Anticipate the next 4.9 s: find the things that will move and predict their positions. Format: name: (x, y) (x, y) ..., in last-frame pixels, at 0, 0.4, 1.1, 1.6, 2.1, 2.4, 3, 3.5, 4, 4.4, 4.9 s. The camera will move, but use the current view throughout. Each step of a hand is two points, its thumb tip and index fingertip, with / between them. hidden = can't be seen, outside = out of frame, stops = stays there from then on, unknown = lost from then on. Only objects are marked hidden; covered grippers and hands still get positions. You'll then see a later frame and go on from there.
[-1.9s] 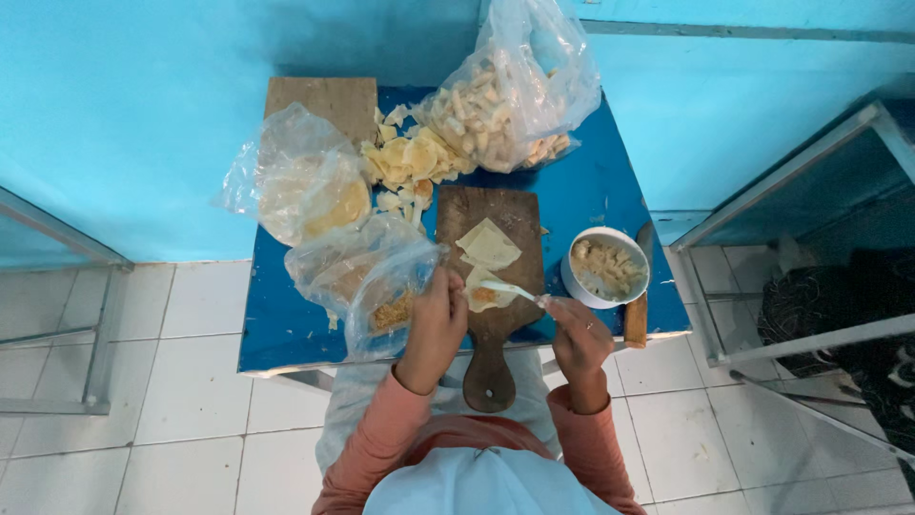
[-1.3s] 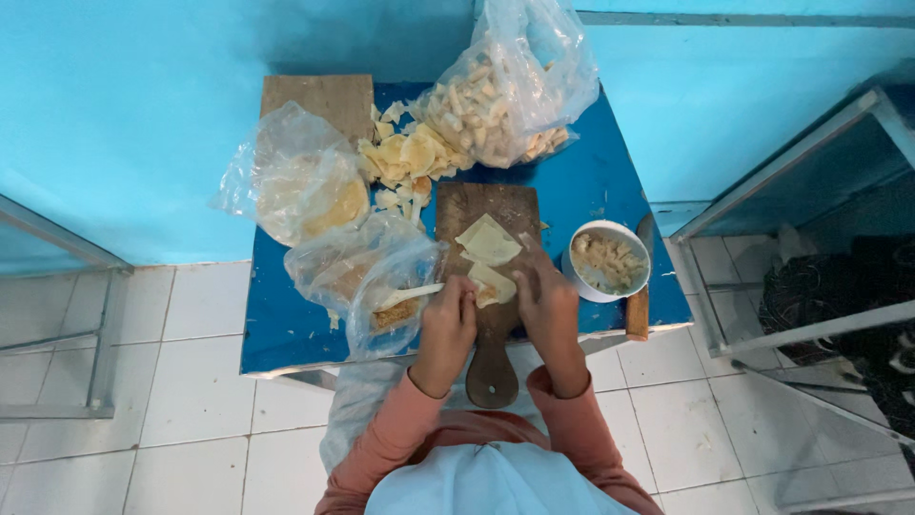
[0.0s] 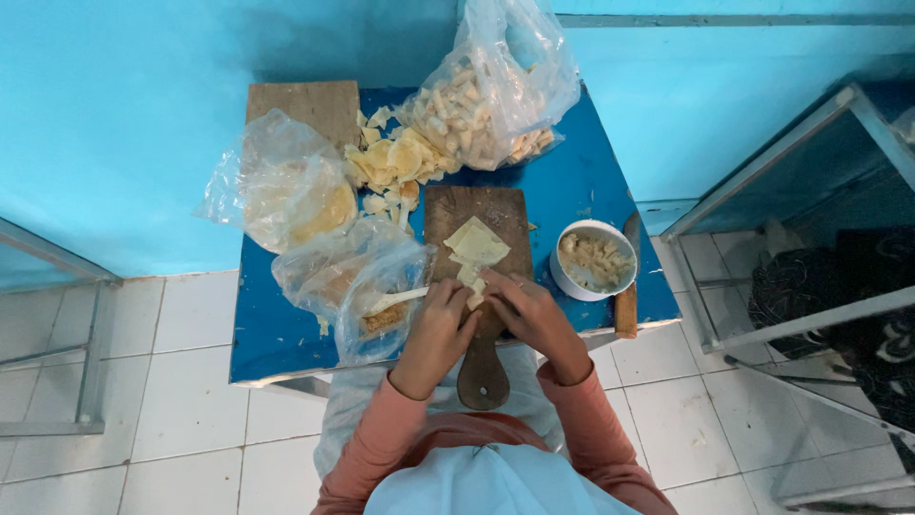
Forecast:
white plastic spoon: (395, 299) (395, 299) (395, 299) (395, 299) (395, 299) (395, 299) (395, 299) (397, 294) (402, 293) (445, 286) (533, 254)
pale yellow pastry wrapper: (473, 285) (471, 279) (469, 272) (465, 266) (463, 264) (465, 254) hidden hidden hidden hidden hidden
left hand: (475, 318)/(472, 294) (467, 297)/(469, 293) (468, 292)/(469, 287) (460, 279)/(463, 275) (450, 269)/(451, 254) (461, 267)/(454, 249) (419, 288)/(408, 269) (343, 291)/(332, 283) (350, 294)/(341, 282) (395, 296)/(392, 290) (459, 263)/(452, 247)
right hand: (490, 303)/(482, 269) (484, 295)/(484, 274) (482, 289)/(473, 252) (475, 285)/(465, 253) (479, 274)/(459, 246) (478, 259)/(486, 215) (540, 140)/(567, 99) (422, 286)/(412, 268) (426, 282)/(421, 270) (480, 270)/(485, 250) (573, 258)/(587, 246)

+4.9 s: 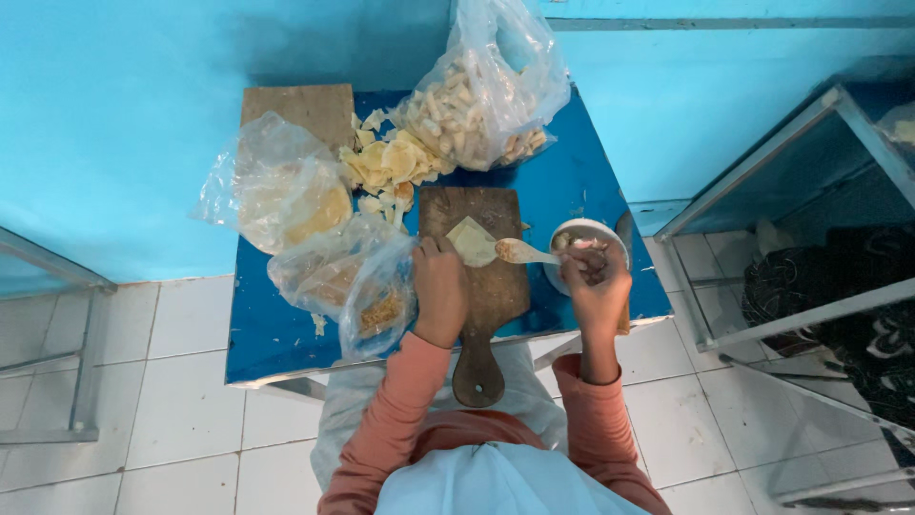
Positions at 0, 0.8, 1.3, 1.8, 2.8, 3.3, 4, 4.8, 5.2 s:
white plastic spoon: (528, 253) (474, 293) (477, 286) (398, 276) (474, 266) (474, 285) (442, 268) (388, 291) (388, 291)
pale yellow pastry wrapper: (472, 243) (458, 296) (458, 297) (458, 298) (460, 298) (459, 296) (462, 299) (455, 299) (454, 297)
left hand: (454, 264)/(448, 249) (443, 309)/(435, 294) (442, 310)/(437, 301) (449, 313)/(439, 290) (444, 308)/(435, 305) (441, 306)/(431, 304) (446, 309)/(439, 304) (448, 313)/(449, 303) (449, 314)/(450, 303)
right hand: (567, 258)/(581, 246) (512, 293)/(518, 283) (518, 301)/(522, 297) (423, 275)/(420, 260) (515, 259)/(527, 242) (512, 283)/(524, 278) (483, 259)/(490, 240) (477, 299)/(483, 265) (473, 296)/(479, 262)

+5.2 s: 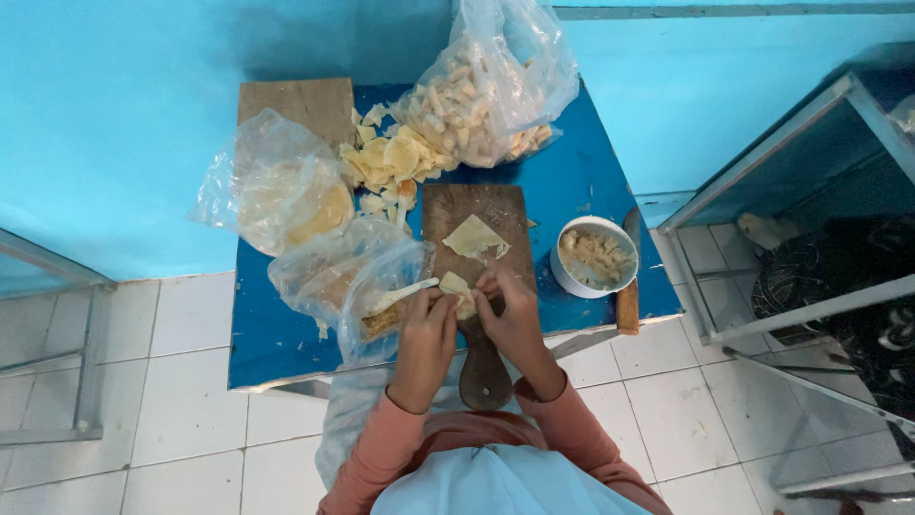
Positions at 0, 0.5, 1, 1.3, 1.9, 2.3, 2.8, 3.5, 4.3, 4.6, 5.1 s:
pale yellow pastry wrapper: (457, 295) (456, 285) (454, 289) (453, 285) (454, 280) (450, 282) (454, 281) (443, 274) (456, 274) (603, 163) hidden
left hand: (453, 310)/(454, 300) (451, 309)/(450, 293) (459, 322)/(453, 303) (450, 308)/(452, 300) (446, 295)/(443, 293) (446, 306)/(449, 293) (442, 293)/(443, 290) (431, 283)/(435, 266) (463, 282)/(446, 251) (454, 286)/(439, 256) (434, 311)/(432, 291)
right hand: (476, 292)/(482, 258) (464, 312)/(464, 277) (468, 306)/(462, 270) (468, 308)/(463, 273) (465, 302)/(456, 269) (460, 298)/(449, 259) (459, 293)/(453, 256) (457, 284)/(444, 247) (471, 283)/(471, 232) (595, 166)/(657, 135) (474, 252)/(468, 216)

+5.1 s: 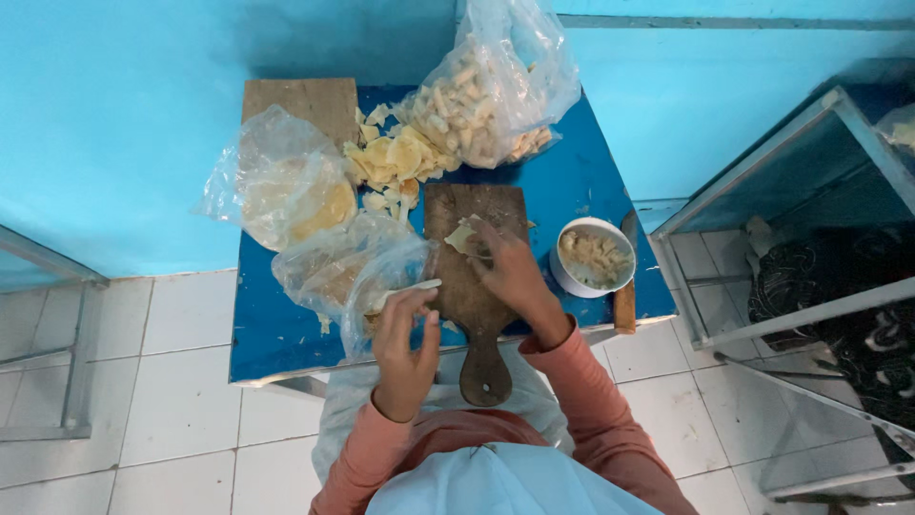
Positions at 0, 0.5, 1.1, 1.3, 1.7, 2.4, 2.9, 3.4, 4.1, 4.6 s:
white plastic spoon: (406, 292) (406, 292) (398, 294) (403, 288) (397, 301) (431, 294) (503, 278) (495, 280) (451, 276) (394, 292)
torn pale yellow pastry wrapper: (463, 236) (471, 240) (492, 274) (492, 274) (492, 274) (482, 279) stops
left hand: (432, 312)/(430, 291) (409, 331)/(409, 316) (356, 334)/(355, 321) (353, 334)/(352, 322) (353, 334)/(351, 323) (374, 343)/(372, 332) (453, 296)/(444, 279) (445, 284)/(442, 274) (450, 307)/(453, 291) (455, 298)/(448, 284)
right hand: (471, 254)/(466, 218) (484, 255)/(480, 229) (425, 289)/(414, 270) (433, 281)/(427, 261) (419, 291)/(419, 275) (468, 280)/(472, 261) (534, 278)/(545, 270) (523, 289)/(534, 285) (485, 271)/(498, 254) (510, 292)/(518, 264)

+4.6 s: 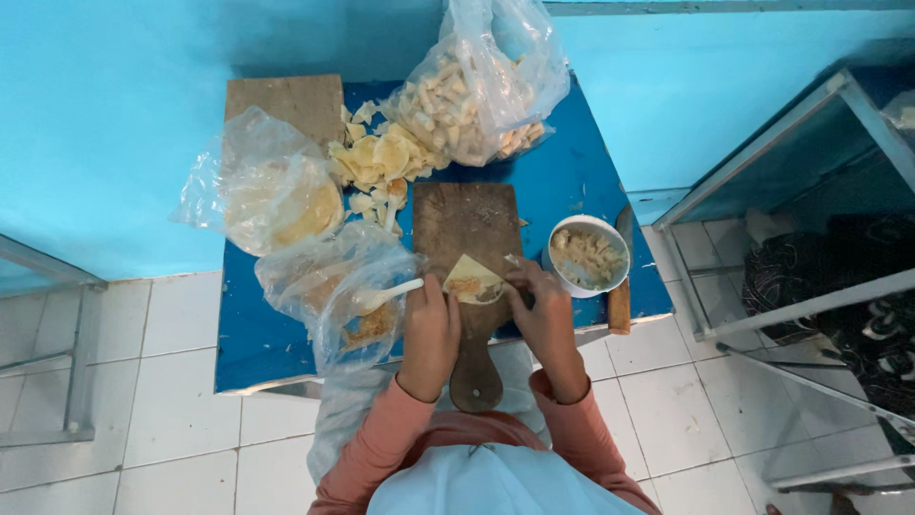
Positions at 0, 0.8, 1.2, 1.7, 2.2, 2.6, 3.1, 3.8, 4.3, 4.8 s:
torn pale yellow pastry wrapper: (473, 280) (473, 280) (468, 270) (468, 277) (468, 273) (467, 270) stops
left hand: (452, 295)/(444, 281) (458, 287)/(461, 279) (462, 287)/(462, 275) (459, 294)/(464, 283) (465, 297)/(464, 285) (461, 289)/(464, 281) (461, 280)/(461, 276) (459, 284)/(466, 273) (459, 271)/(460, 263) (455, 270)/(456, 264)
right hand: (508, 288)/(515, 259) (487, 281)/(501, 251) (475, 287)/(486, 262) (487, 309)/(486, 276) (485, 283)/(486, 264) (480, 294)/(477, 279) (482, 283)/(483, 273) (476, 277)/(468, 240) (481, 270)/(474, 248) (473, 284)/(473, 268)

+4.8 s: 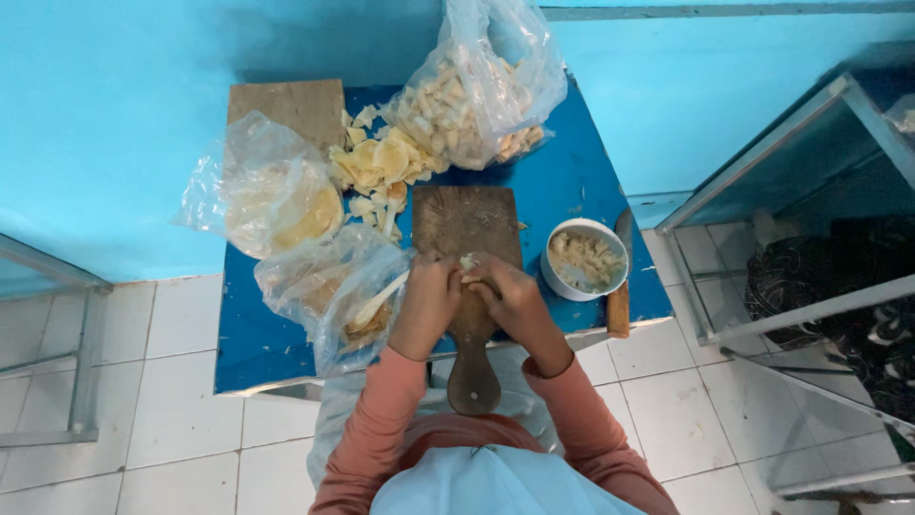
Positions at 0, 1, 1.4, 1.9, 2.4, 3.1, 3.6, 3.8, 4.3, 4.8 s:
torn pale yellow pastry wrapper: (467, 266) (460, 262) (458, 264) (458, 251) (657, 198) hidden hidden hidden hidden hidden
clear plastic bag of round yellow pastry sheets: (267, 189) (267, 189) (267, 189) (267, 189) (267, 189) (267, 189) (292, 178) (296, 160) (297, 173) (304, 194)
left hand: (457, 273)/(457, 268) (451, 271)/(452, 259) (449, 270)/(451, 252) (443, 271)/(450, 255) (434, 296)/(438, 279) (244, 239)/(235, 223) (259, 175)/(256, 171) (249, 109)/(241, 107) (248, 165)/(233, 170) (250, 170)/(258, 179)
right hand: (473, 288)/(473, 271) (470, 272)/(461, 241) (478, 269)/(468, 232) (474, 257)/(462, 212) (639, 201)/(714, 211) (505, 266)/(525, 227) (499, 278)/(508, 254) (493, 275)/(496, 252) (290, 161)/(276, 166) (292, 213)/(278, 199)

